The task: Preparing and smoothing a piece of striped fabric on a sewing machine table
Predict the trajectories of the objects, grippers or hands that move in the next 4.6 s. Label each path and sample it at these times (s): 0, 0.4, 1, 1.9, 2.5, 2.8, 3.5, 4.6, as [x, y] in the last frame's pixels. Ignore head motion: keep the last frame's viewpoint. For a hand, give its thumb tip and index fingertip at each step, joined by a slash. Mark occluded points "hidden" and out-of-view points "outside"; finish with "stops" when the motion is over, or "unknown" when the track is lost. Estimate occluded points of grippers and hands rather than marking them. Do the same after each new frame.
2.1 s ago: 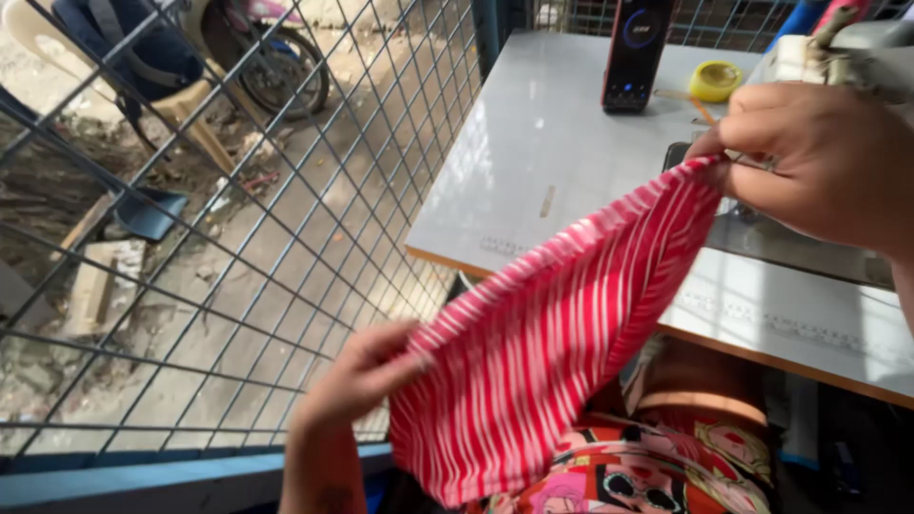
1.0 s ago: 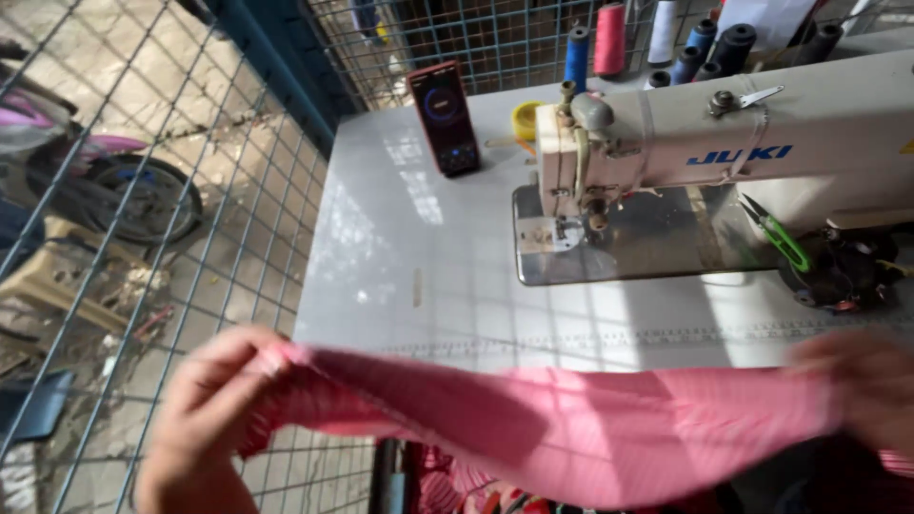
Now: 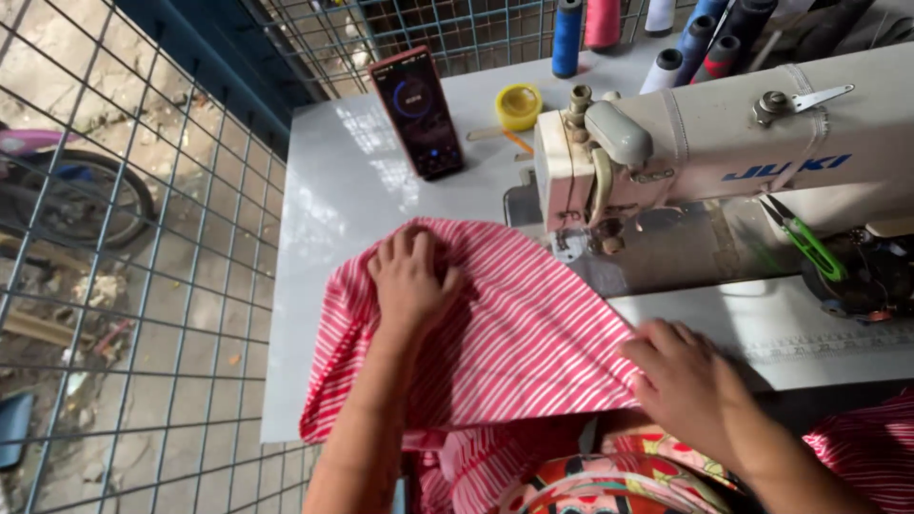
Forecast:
red and white striped fabric: [471, 328] [454, 322] [447, 320] [446, 319] [406, 284] [395, 296] [491, 325] [507, 298]
smartphone in a red case: [418, 114] [418, 114] [413, 112] [414, 108] [331, 66] stops
left hand: [456, 271]/[432, 250] [435, 181]/[400, 170] [440, 172]/[412, 170] [432, 178]/[411, 161] [366, 127]/[340, 122] [350, 156]/[321, 135] [530, 252]/[515, 206] [532, 225]/[531, 179]
right hand: [646, 376]/[631, 362] [586, 377]/[545, 341] [590, 379]/[546, 342] [592, 374]/[543, 333] [494, 333]/[463, 274] [492, 333]/[475, 288] [619, 451]/[624, 456] [584, 384]/[576, 314]

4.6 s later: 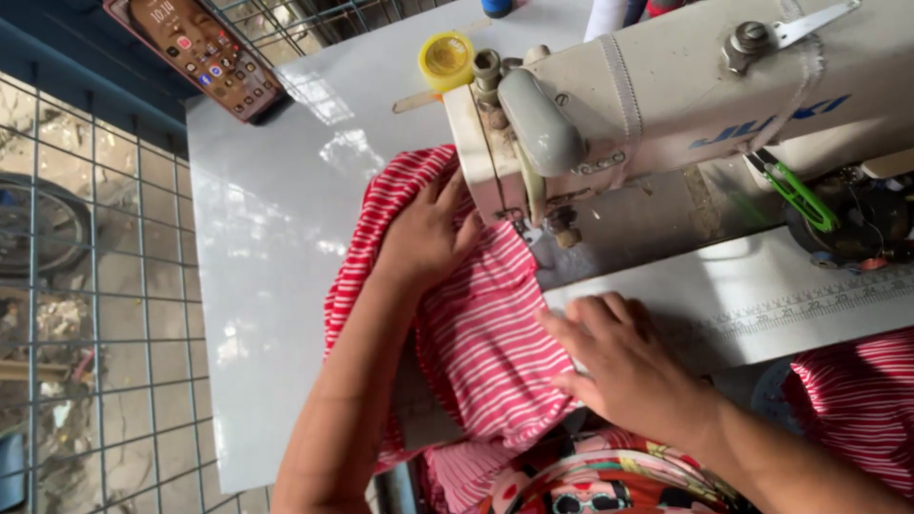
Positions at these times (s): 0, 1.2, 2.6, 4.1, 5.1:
red and white striped fabric: [460, 307] [460, 285] [454, 299] stops
left hand: [478, 215]/[469, 161] [498, 191]/[492, 185] [493, 185]/[485, 165] [491, 178]/[483, 136] [490, 174]/[487, 139]
right hand: [556, 388]/[537, 316] [529, 337]/[514, 260] [521, 338]/[517, 318] unknown

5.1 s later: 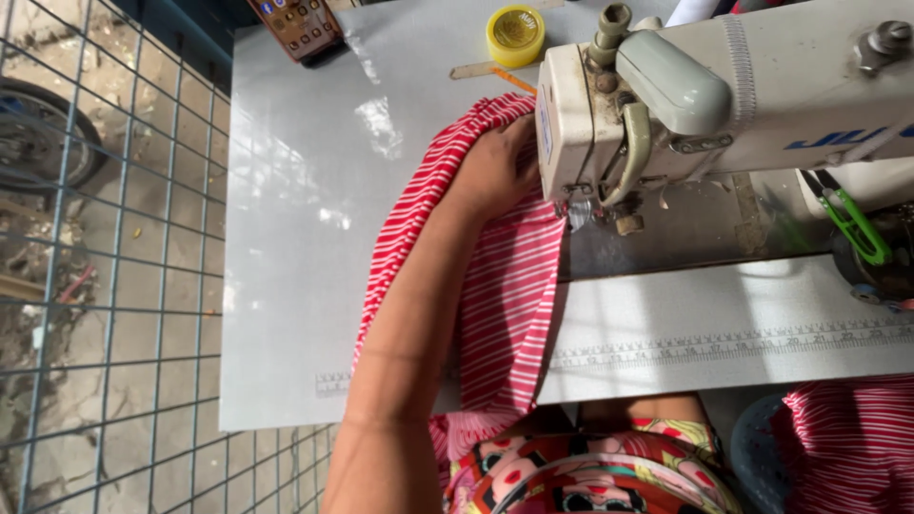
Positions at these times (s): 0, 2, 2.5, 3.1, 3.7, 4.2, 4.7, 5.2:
red and white striped fabric: [483, 278] [505, 338] [493, 349] [476, 334] [466, 315] stops
left hand: [543, 159]/[546, 123] [517, 321]/[493, 260] [556, 295]/[533, 221] [569, 262]/[543, 245] [511, 156]/[513, 189] [539, 182]/[533, 200] [542, 189]/[535, 208] [544, 192]/[534, 213]

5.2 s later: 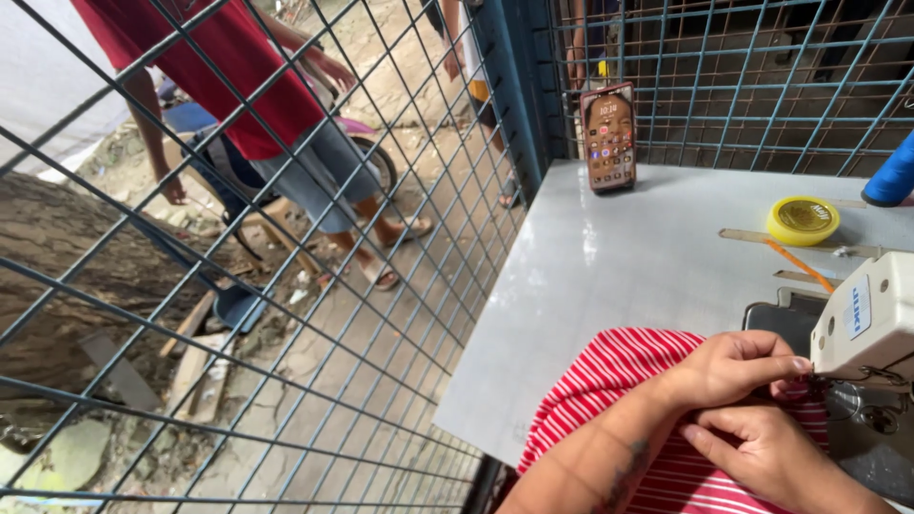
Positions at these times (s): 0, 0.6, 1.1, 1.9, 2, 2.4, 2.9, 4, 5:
red and white striped fabric: [671, 445] [670, 445] [670, 445] [671, 442] [670, 442] [669, 436] [662, 432] [660, 422] [666, 420]
right hand: [690, 433]/[690, 450] [689, 436]/[689, 450] [689, 437]/[690, 452] [689, 437]/[696, 455] [688, 438]/[699, 458] [689, 442]/[704, 461] [687, 441]/[687, 451] [694, 443]/[686, 444] [698, 447]/[694, 443]

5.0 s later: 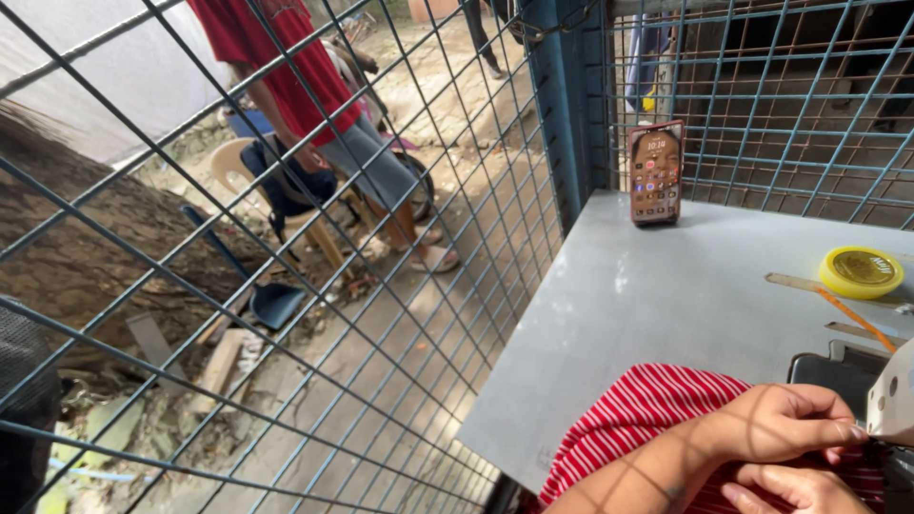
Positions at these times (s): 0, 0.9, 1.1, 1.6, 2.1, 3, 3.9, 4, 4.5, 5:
red and white striped fabric: [700, 464] [695, 460] [695, 474] [702, 495] [726, 501] [740, 507] [746, 493] stops
left hand: [858, 435]/[848, 442] [853, 433]/[845, 441] [847, 428]/[846, 432] [875, 510]/[851, 460] outside/[862, 493] outside/[866, 491] outside outside outside outside
right hand: [732, 497]/[729, 493] [729, 495]/[723, 495] [726, 490]/[728, 503] outside outside outside outside outside outside outside

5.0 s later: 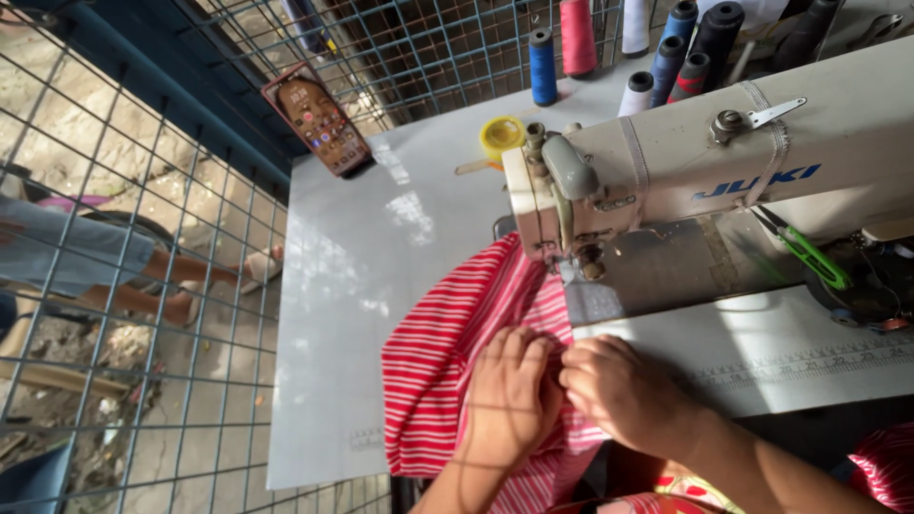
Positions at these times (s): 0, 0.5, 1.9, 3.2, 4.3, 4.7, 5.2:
red and white striped fabric: [483, 364] [481, 376] [438, 331] [464, 400] [477, 394] [459, 392] [459, 388]
left hand: [556, 377]/[550, 342] [506, 407]/[466, 358] [499, 435]/[476, 408] [510, 382]/[505, 336] [549, 363]/[540, 323] [527, 353]/[537, 326] [526, 347]/[524, 326]
right hand: [570, 393]/[557, 378] [611, 484]/[601, 483] [606, 465]/[609, 473] [625, 501]/outside [589, 435]/[581, 433] [522, 476]/[520, 465] unknown

